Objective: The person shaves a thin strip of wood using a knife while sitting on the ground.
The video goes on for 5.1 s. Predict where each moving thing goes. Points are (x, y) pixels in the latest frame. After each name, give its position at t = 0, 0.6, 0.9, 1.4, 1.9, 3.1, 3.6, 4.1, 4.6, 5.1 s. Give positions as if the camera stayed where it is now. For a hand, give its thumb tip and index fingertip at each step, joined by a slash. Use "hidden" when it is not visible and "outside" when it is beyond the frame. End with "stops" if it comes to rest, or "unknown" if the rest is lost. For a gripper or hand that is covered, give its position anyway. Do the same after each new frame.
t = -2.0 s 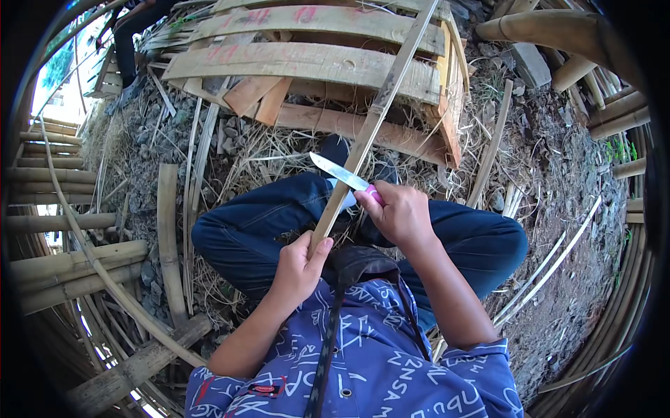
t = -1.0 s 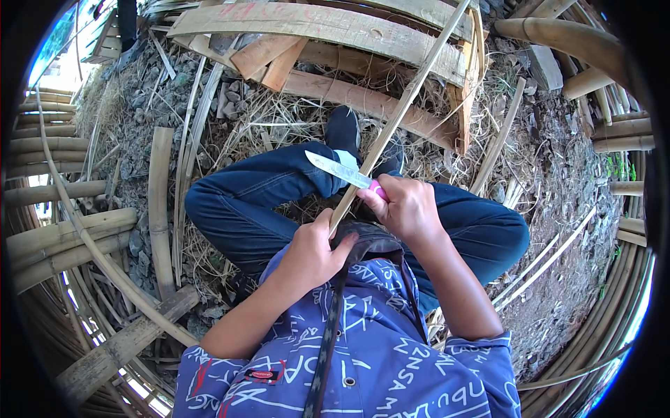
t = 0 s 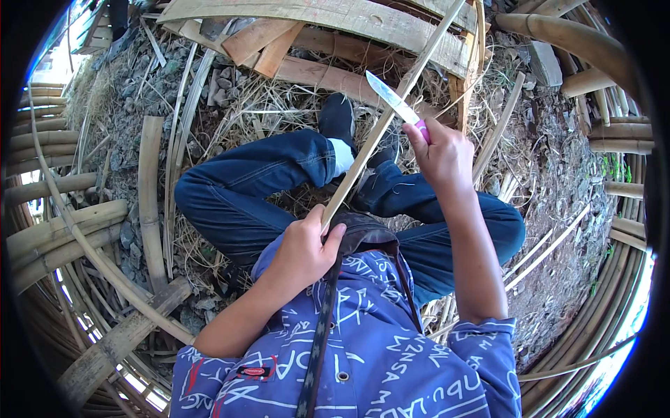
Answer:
knife with pink handle: (402, 109) (408, 81) (413, 80) (426, 75) (411, 101) (428, 53) (489, 87) (376, 185) (343, 182) (352, 175)
long thin bamboo strip: (390, 111) (385, 107) (381, 114) (385, 109) (392, 109) (400, 89) (405, 87) (398, 105) (387, 128) (383, 137)
left hand: (343, 223)/(325, 226) (343, 217)/(322, 211) (344, 219)/(323, 209) (343, 218)/(321, 210) (343, 220)/(322, 211) (337, 218)/(317, 208) (339, 221)/(318, 210) (344, 216)/(326, 216) (356, 223)/(338, 220) (352, 228)/(336, 226)
right hand: (401, 125)/(425, 134) (411, 96)/(429, 117) (415, 90)/(423, 120) (421, 92)/(441, 110) (422, 118)/(426, 145) (425, 77)/(426, 76) (475, 107)/(482, 101) (380, 198)/(382, 216) (348, 203)/(362, 214) (351, 196)/(379, 202)

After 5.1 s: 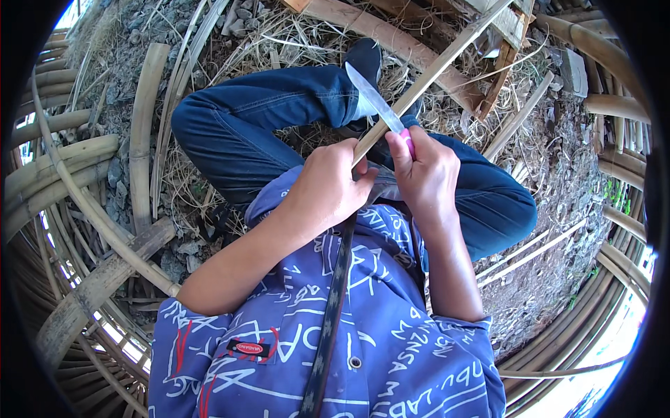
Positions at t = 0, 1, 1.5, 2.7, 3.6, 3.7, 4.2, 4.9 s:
knife with pink handle: (385, 112) (382, 107) (460, 76) (470, 70) (377, 124) (382, 123) (358, 144) (365, 136)
long thin bamboo strip: (424, 82) (412, 87) (409, 96) (398, 103) (400, 103) (399, 103) stops
left hand: (373, 173)/(356, 168) (366, 166)/(353, 163) (366, 175)/(343, 173) (366, 174)/(345, 171) (364, 183)/(343, 173) (368, 182)/(343, 176) (369, 193)/(363, 183) (361, 187)/(343, 177)
right hand: (381, 134)/(409, 148) (383, 126)/(415, 138) (455, 95)/(460, 122) (466, 79)/(472, 109) (382, 145)/(388, 170) (385, 143)/(388, 169) (361, 164)/(388, 183) (368, 154)/(404, 166)

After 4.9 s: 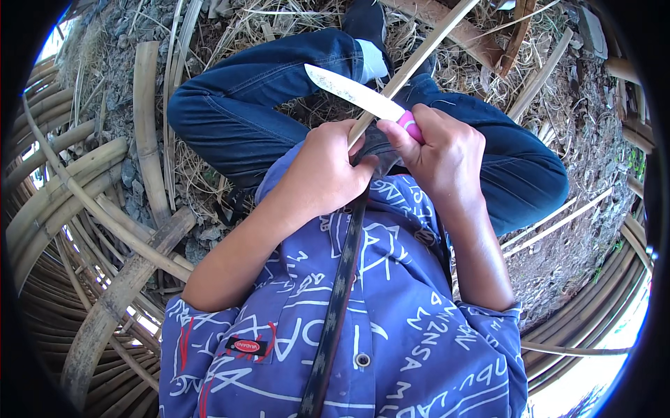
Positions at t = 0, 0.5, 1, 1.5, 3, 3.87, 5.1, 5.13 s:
knife with pink handle: (372, 101) (482, 18) (378, 114) (376, 98) (377, 78) (456, 18) (378, 89) (377, 90)
long thin bamboo strip: (409, 67) (410, 73) (417, 71) (407, 71) (402, 76) (404, 64) (432, 46) (431, 47)
left hand: (375, 160)/(352, 151) (378, 166)/(345, 160) (377, 162)/(353, 155) (374, 153)/(350, 149) (373, 166)/(343, 157) (369, 162)/(341, 154) (380, 137)/(369, 150) (379, 138)/(369, 148)
right hand: (377, 122)/(421, 133) (483, 28)/(490, 66) (376, 140)/(414, 154) (376, 121)/(420, 133) (379, 104)/(425, 113) (439, 25)/(464, 52) (386, 113)/(416, 133) (385, 115)/(416, 133)

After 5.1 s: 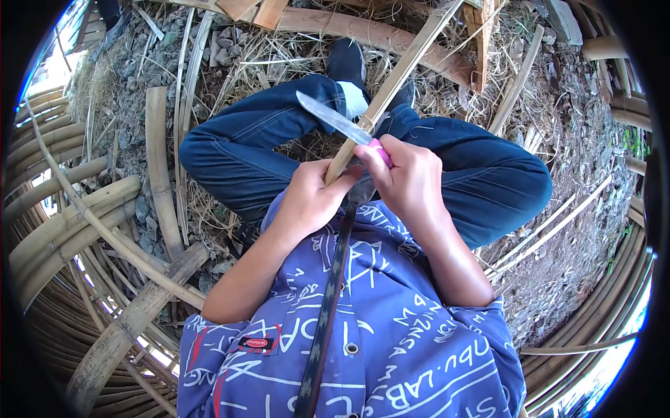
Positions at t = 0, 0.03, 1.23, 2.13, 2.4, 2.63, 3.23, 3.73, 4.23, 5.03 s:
knife with pink handle: (349, 129) (348, 129) (359, 113) (340, 126) (432, 61) (413, 53) (424, 32) (400, 18) (395, 12) (389, 49)
long thin bamboo strip: (394, 82) (393, 82) (379, 99) (364, 111) (375, 112) (373, 99) (379, 72) (381, 64) (390, 46) (421, 31)
left hand: (357, 168)/(351, 180) (357, 169)/(351, 179) (362, 183)/(342, 158) (356, 193)/(340, 183) (360, 205)/(345, 194) (355, 198)/(339, 189) (351, 195)/(336, 184) (350, 196)/(336, 183) (352, 197)/(336, 182) (348, 206)/(334, 189)
right hand: (356, 148)/(386, 160) (355, 149)/(386, 160) (370, 131)/(386, 148) (344, 145)/(385, 145) (416, 70)/(439, 81) (407, 69)/(433, 84) (419, 51)/(440, 73) (400, 36)/(424, 52) (423, 17)/(447, 36) (403, 61)/(423, 75)

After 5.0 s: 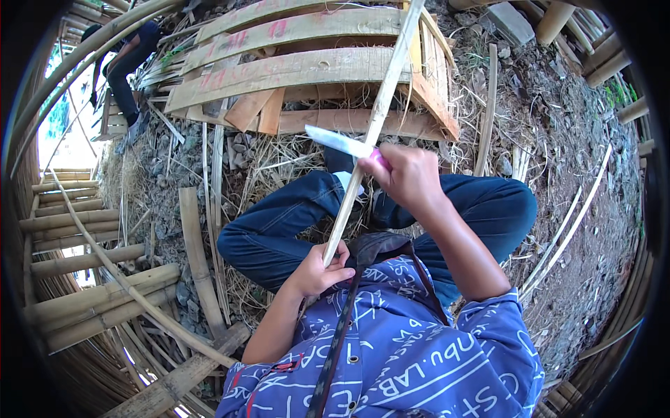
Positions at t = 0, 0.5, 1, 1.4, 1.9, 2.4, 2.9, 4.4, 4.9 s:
knife with pink handle: (353, 147) (337, 108) (339, 100) (368, 99) (354, 96) (273, 180) hidden (400, 85) (363, 115)
long thin bamboo strip: (378, 118) (350, 113) (350, 108) (352, 107) (350, 109) (364, 110) (363, 130) (366, 106) (366, 104)
left hand: (354, 271)/(340, 260) (347, 258)/(328, 245) (347, 256)/(330, 243) (347, 255)/(329, 243) (349, 257)/(330, 245) (348, 258)/(331, 247) (349, 266)/(333, 253) (341, 259)/(323, 248) (341, 263)/(323, 253)
right hand: (363, 155)/(384, 157) (344, 118)/(365, 120) (341, 111)/(357, 125) (372, 110)/(378, 126) (365, 108)/(386, 115) (291, 201)/(325, 186) (285, 220)/(316, 203) (405, 96)/(404, 128) (380, 115)/(390, 145)

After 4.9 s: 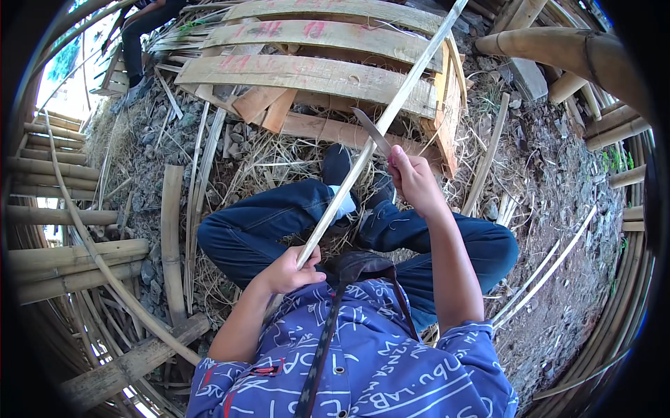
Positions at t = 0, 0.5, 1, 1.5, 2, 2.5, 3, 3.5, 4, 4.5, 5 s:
knife with pink handle: (378, 138) (377, 137) (380, 137) (349, 195) (346, 194) (340, 220) (342, 214) (337, 214) (357, 188) (373, 174) (366, 197)
long thin bamboo strip: (381, 127) (380, 128) (377, 130) (374, 140) (373, 147) (375, 151) (373, 155) (369, 162) stops
left hand: (325, 277)/(309, 264) (327, 277)/(310, 263) (327, 278)/(310, 263) (330, 277)/(313, 263) (340, 279)/(320, 263) (343, 275)/(327, 263) (343, 276)/(324, 266) (342, 285)/(322, 269) (344, 282)/(324, 267) (343, 279)/(324, 267) (335, 272)/(316, 265)
right hand: (394, 142)/(396, 172) (394, 141)/(393, 174) (395, 145)/(395, 178) (357, 205)/(368, 212) (353, 210)/(369, 209) (348, 233)/(367, 235) (356, 224)/(371, 224) (353, 220)/(365, 218) (364, 211)/(370, 223) (374, 196)/(385, 212) (378, 196)/(387, 206)

